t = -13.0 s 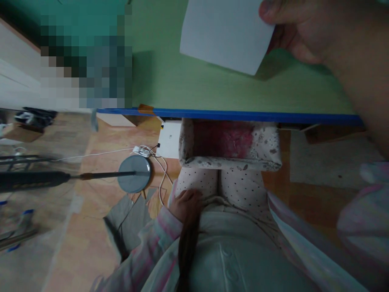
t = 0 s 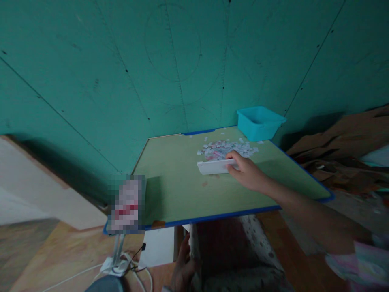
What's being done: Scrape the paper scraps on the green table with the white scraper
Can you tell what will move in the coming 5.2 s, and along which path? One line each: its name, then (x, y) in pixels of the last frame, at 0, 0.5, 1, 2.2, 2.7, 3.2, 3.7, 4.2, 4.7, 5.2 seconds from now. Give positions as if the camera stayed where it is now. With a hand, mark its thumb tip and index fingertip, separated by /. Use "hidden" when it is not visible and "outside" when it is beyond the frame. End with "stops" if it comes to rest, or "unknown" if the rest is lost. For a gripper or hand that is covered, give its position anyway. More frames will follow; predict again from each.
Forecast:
white plastic scraper: (216, 166) (218, 155) (199, 155) (220, 156) (212, 161) (237, 164) (224, 166) (215, 175) (205, 182) (202, 193)
speckled fabric bin: (234, 253) (234, 253) (234, 251) hidden hidden (225, 252) (221, 252) (219, 252) (219, 251) (214, 252)
right hand: (230, 165)/(226, 160) (229, 156)/(227, 151) (210, 153)/(206, 149) (232, 156)/(229, 152) (225, 160)/(220, 156) (246, 163)/(247, 156) (233, 164)/(233, 159) (226, 172)/(224, 167) (215, 179)/(212, 173) (213, 189)/(210, 183)

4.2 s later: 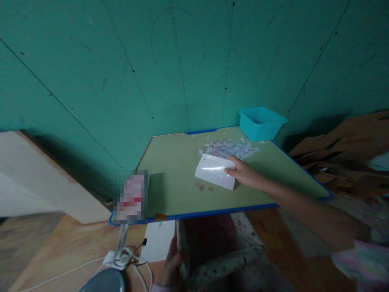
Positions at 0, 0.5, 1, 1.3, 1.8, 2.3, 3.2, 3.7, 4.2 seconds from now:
white plastic scraper: (216, 172) (206, 178) (203, 189) (202, 191) (202, 195) (203, 195) (203, 180) (184, 184) (184, 195)
speckled fabric bin: (218, 246) (217, 245) (213, 246) (211, 246) (211, 246) (212, 247) (210, 244) (199, 245) hidden
left hand: (183, 251)/(182, 233) (181, 249)/(182, 233) (174, 251)/(173, 243) (175, 251)/(171, 245) (176, 252)/(171, 243) (177, 249)/(174, 239) (177, 251)/(171, 241) (167, 254)/(166, 238) unknown
right hand: (226, 169)/(224, 165) (215, 176)/(212, 171) (213, 186)/(210, 180) (213, 188)/(211, 182) (212, 190)/(210, 184) (211, 190)/(208, 183) (214, 180)/(210, 174) (193, 180)/(188, 174) (194, 189)/(191, 183)

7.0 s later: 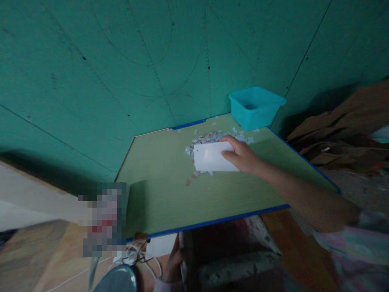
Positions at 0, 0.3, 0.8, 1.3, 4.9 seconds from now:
white plastic scraper: (216, 157) (215, 158) (216, 162) (216, 168) (221, 152)
pile of paper scraps: (216, 140) (215, 139) (214, 142) (214, 142) (208, 154)
right hand: (224, 153)/(219, 145) (223, 154)/(218, 147) (223, 156)/(218, 148) (222, 160)/(217, 154) (231, 148)/(226, 140)

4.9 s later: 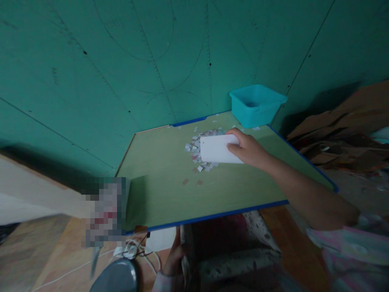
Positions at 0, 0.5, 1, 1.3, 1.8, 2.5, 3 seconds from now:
white plastic scraper: (221, 149) (220, 148) (222, 147) (219, 151) (219, 150) (215, 153) (215, 156)
pile of paper scraps: (208, 151) (208, 152) (207, 152) (208, 149) (208, 148) (212, 138) (213, 139)
right hand: (230, 145)/(225, 137) (228, 145)/(224, 137) (230, 144)/(225, 136) (229, 146)/(224, 138) (228, 146)/(223, 138) (224, 151)/(219, 142) (225, 151)/(219, 142)

